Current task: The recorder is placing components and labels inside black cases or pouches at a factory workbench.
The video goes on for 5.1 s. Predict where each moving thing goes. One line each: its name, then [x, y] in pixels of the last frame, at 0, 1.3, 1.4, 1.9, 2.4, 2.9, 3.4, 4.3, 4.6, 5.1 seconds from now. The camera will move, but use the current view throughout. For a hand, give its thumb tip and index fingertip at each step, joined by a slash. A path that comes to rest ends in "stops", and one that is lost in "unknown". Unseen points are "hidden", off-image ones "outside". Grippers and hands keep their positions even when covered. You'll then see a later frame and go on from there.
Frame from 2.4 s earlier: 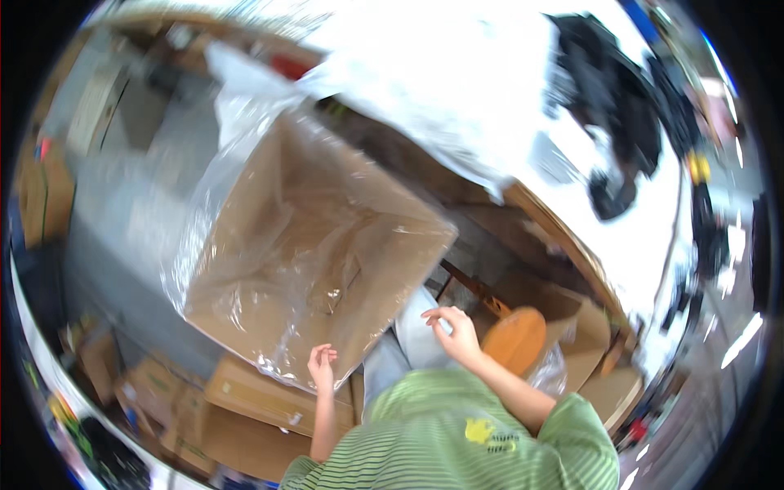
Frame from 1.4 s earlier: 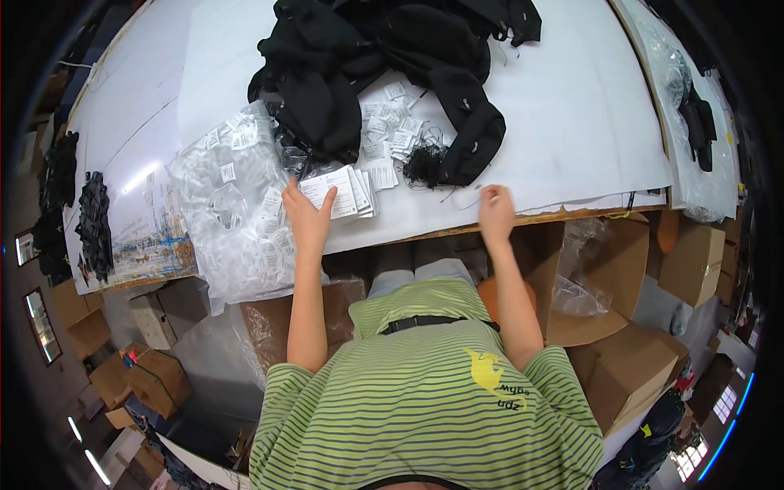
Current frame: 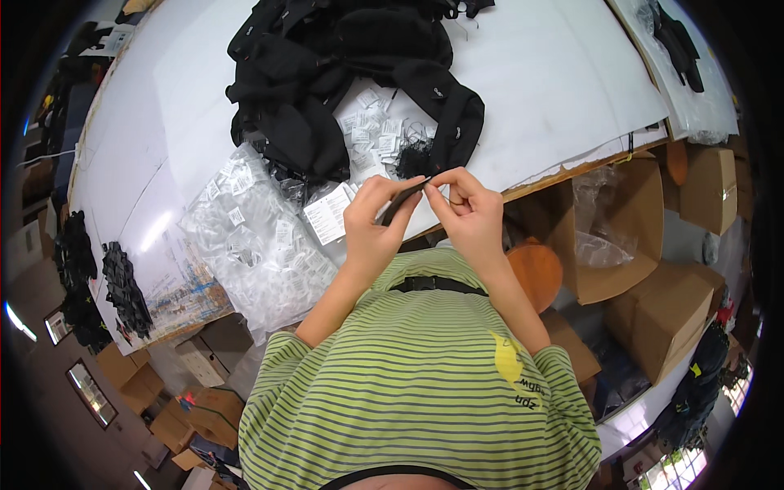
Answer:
black zip pouch: [458, 129] [458, 129] [458, 129] [458, 125] [513, 125] [533, 133] [564, 199] [558, 190] [522, 165] [567, 159]
black and white hang tag: [402, 202] [514, 143] [517, 155] [529, 139] [563, 134] [554, 161] [571, 186] [574, 195] [582, 194] [594, 194]
black tag string: [431, 181] [522, 133] [524, 137] [538, 134] [535, 149] [549, 149] [570, 160] [569, 174] hidden hidden
left hand: [414, 197]/[417, 182] [446, 136]/[444, 137] [424, 162]/[417, 163] [440, 174]/[428, 173] [527, 152]/[522, 147] [529, 144]/[526, 143] [570, 161]/[564, 160] [576, 179]/[568, 181] [601, 196]/[598, 190] [556, 176]/[565, 160]
right hand: [429, 191]/[436, 190] [523, 141]/[525, 147] [525, 145]/[525, 149] [537, 137]/[535, 140] [540, 158]/[539, 153] [564, 154]/[561, 148] [583, 151]/[582, 157] [569, 157]/[572, 167] [531, 173]/[528, 160] [574, 147]/[569, 152]

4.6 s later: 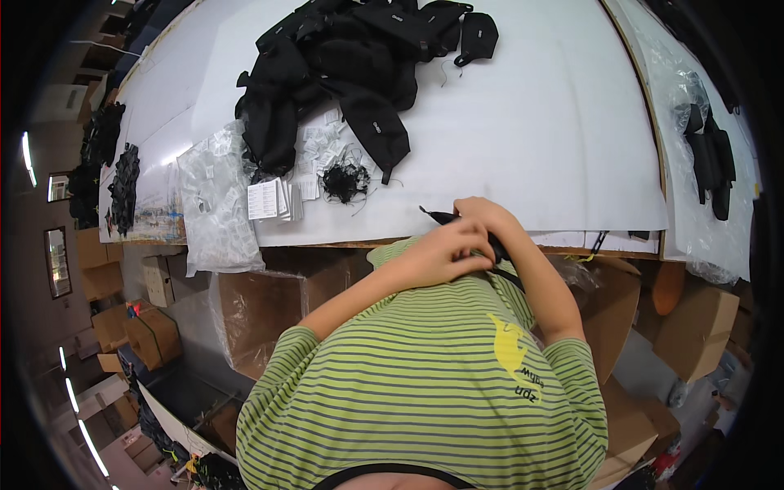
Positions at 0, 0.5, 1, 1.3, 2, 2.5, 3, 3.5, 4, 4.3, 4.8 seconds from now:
black zip pouch: [451, 222] [472, 218] [470, 209] [452, 229] [439, 241] [436, 259] [427, 244] [416, 223] [420, 232] [407, 234] [421, 226]
black and white hang tag: [462, 260] [484, 265] hidden hidden hidden [496, 247] [471, 255] [535, 244] [501, 137] [503, 124] [518, 133]
black tag string: hidden hidden hidden hidden hidden hidden hidden [490, 214] [483, 210] [484, 181] [501, 183]
left hand: [485, 269]/[485, 262] [445, 233]/[455, 218] [439, 236]/[447, 227] [430, 250]/[442, 237] [419, 266]/[427, 259] [423, 278]/[425, 275] [402, 264]/[397, 256] [386, 247]/[385, 233] [407, 264]/[413, 247] [409, 260]/[416, 246] [415, 245]/[423, 230]
right hand: [452, 231]/[459, 218] [472, 207]/[473, 213] [472, 194]/[470, 188] [473, 244]/[471, 232] [457, 266]/[458, 259] [449, 279]/[448, 273] [461, 270]/[460, 244] [544, 222]/[518, 210] [504, 142]/[493, 150] [498, 128]/[494, 135] [512, 141]/[535, 164]

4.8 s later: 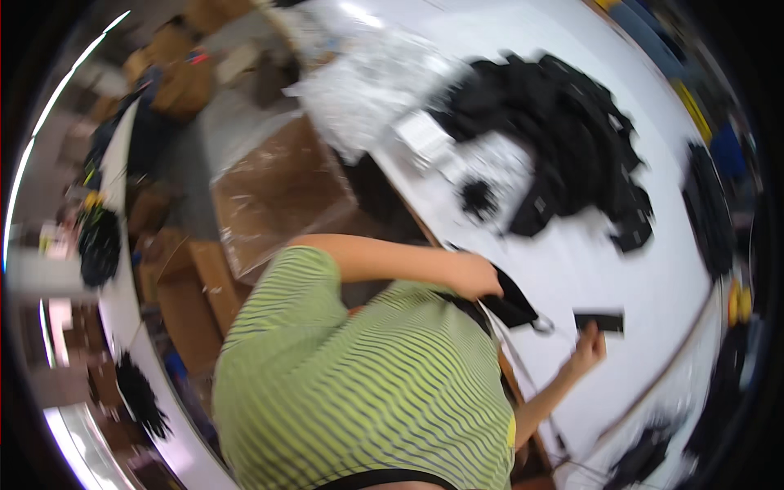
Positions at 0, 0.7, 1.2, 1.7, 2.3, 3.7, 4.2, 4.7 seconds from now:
black zip pouch: [506, 298] [523, 305] [514, 297] [565, 298] [556, 283] [578, 296] [580, 302] [587, 276]
small white desiccant packet: hidden hidden [489, 145] [555, 275] hidden hidden hidden hidden
left hand: [478, 297]/[491, 294] [491, 309]/[499, 307] [491, 162]/[498, 153] [548, 273]/[556, 270] [528, 254]/[535, 255] [560, 261]/[560, 279] [562, 273]/[561, 271] [564, 242]/[560, 261]
right hand: [592, 321]/[584, 346] [504, 316]/[506, 315] [502, 333]/[510, 334] [532, 321]/[537, 318] [524, 299]/[532, 295] [538, 327]/[540, 331] [535, 326]/[540, 328] [526, 321]/[531, 321]

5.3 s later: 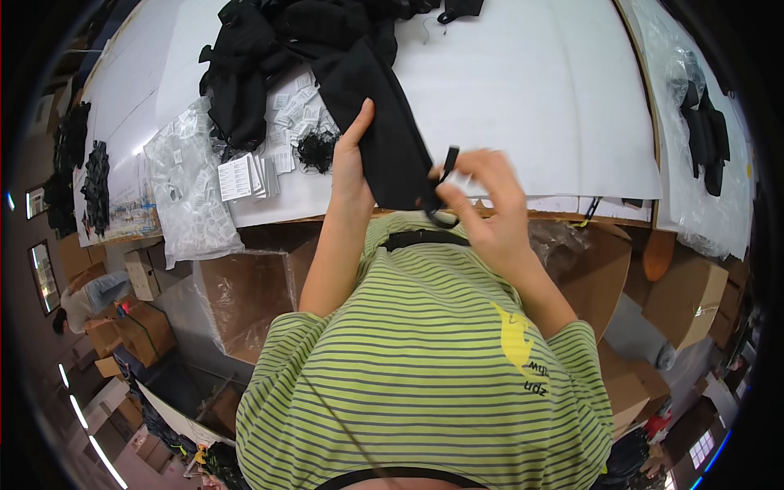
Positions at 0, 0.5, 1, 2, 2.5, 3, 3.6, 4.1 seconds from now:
black zip pouch: [382, 132] [427, 164] [411, 201] [456, 109] stops
black and white hang tag: [235, 179] [235, 179] [235, 179] [235, 179] [233, 180] [209, 167] [224, 171] [213, 181]
black tag string: hidden hidden hidden hidden [403, 152] [319, 131] [259, 134] [239, 157]
left hand: [365, 103]/[389, 107] [389, 173]/[356, 141] [384, 212]/[384, 181] [238, 190]/[213, 188] [242, 184]/[232, 184] [234, 169]/[224, 154] [245, 166]/[251, 157] [238, 184]/[235, 169]
right hand: [439, 198]/[448, 181] [464, 177]/[451, 150] [459, 182]/[449, 162] [448, 154]/[441, 141] [397, 148]/[401, 145] [318, 121]/[330, 113] [259, 129]/[264, 114] [245, 164]/[238, 146]

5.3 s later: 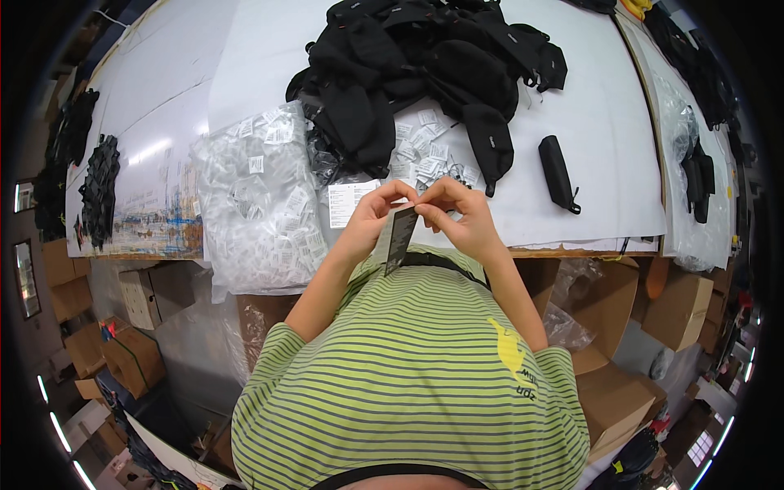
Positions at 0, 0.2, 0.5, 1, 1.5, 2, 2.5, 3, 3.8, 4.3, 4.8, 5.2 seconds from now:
black zip pouch: [490, 143] [490, 143] [490, 143] [490, 143] [479, 139] [515, 179] [543, 185] [554, 193] [553, 195] [550, 194] [549, 196] [511, 200]
black and white hang tag: [399, 236] [393, 227] [409, 199] [512, 151] [529, 213] [540, 212] [552, 212] hidden hidden hidden [562, 216] [549, 262]
black tag string: [414, 205] [415, 195] [421, 179] [545, 162] [532, 222] [519, 211] [545, 209] [565, 218] [563, 221] [561, 218] [556, 228] hidden
left hand: [411, 210]/[415, 204] [412, 206]/[413, 197] [414, 163]/[419, 162] [446, 178]/[450, 179] [490, 199]/[479, 187] [512, 211]/[513, 206] [531, 207]/[527, 206] [564, 223]/[558, 224] [560, 224]/[555, 224] [558, 222]/[554, 223] [555, 232]/[550, 228] [558, 265]/[554, 258]
right hand: [419, 210]/[425, 206] [422, 200]/[426, 198] [426, 189]/[431, 190] [548, 151]/[544, 151] [537, 211]/[536, 211] [521, 216]/[523, 213] [560, 212]/[564, 210] [569, 213]/[568, 216] [567, 214]/[565, 221] [565, 211]/[563, 220] [562, 221]/[561, 230] [515, 222]/[515, 205]

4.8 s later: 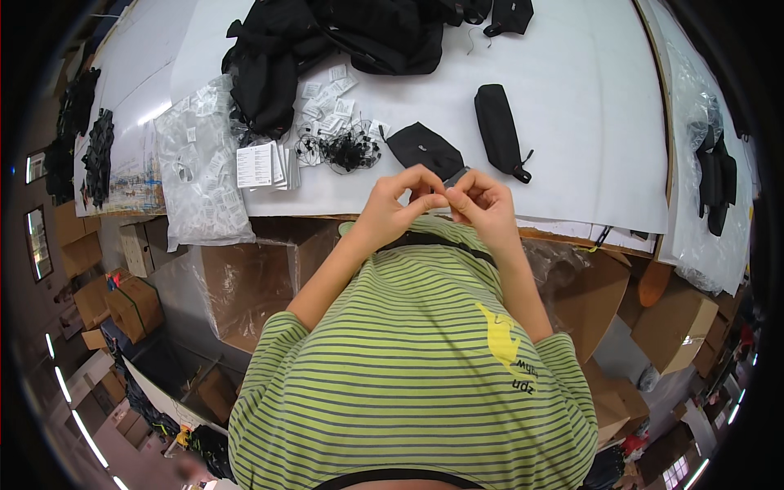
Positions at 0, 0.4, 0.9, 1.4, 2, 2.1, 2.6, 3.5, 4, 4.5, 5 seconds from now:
black zip pouch: [425, 151] [429, 160] [448, 186] [437, 199] [395, 188] [397, 192] [433, 225] [420, 203] [437, 175] [451, 166] [376, 151]
black and white hang tag: [457, 179] [479, 239] [465, 235] [443, 230] [518, 216] [530, 202] [502, 130] hidden hidden hidden hidden
black tag string: [445, 194] hidden hidden hidden [477, 191] [478, 188] [497, 195] hidden hidden hidden hidden
small white desiccant packet: hidden [380, 130] [380, 130] [380, 130] [380, 130] [380, 130] [380, 130] [380, 130] [366, 112] [419, 107] hidden
left hand: [443, 199]/[438, 193] [463, 243]/[460, 233] [427, 198]/[431, 186] [417, 210]/[427, 202] [373, 202]/[368, 184] [371, 205]/[367, 188] [396, 244]/[401, 224] [402, 203]/[400, 190] [384, 137]/[374, 121] [414, 125]/[404, 116] [376, 152]/[386, 128]
right hand: [451, 184]/[454, 197] [436, 185]/[442, 166] [473, 174]/[470, 168] [464, 185]/[451, 179] [502, 231]/[502, 195] [519, 215]/[518, 192] [510, 126]/[493, 140] [431, 210]/[439, 201] [462, 201]/[463, 190] [472, 193]/[473, 183] [442, 184]/[431, 154]

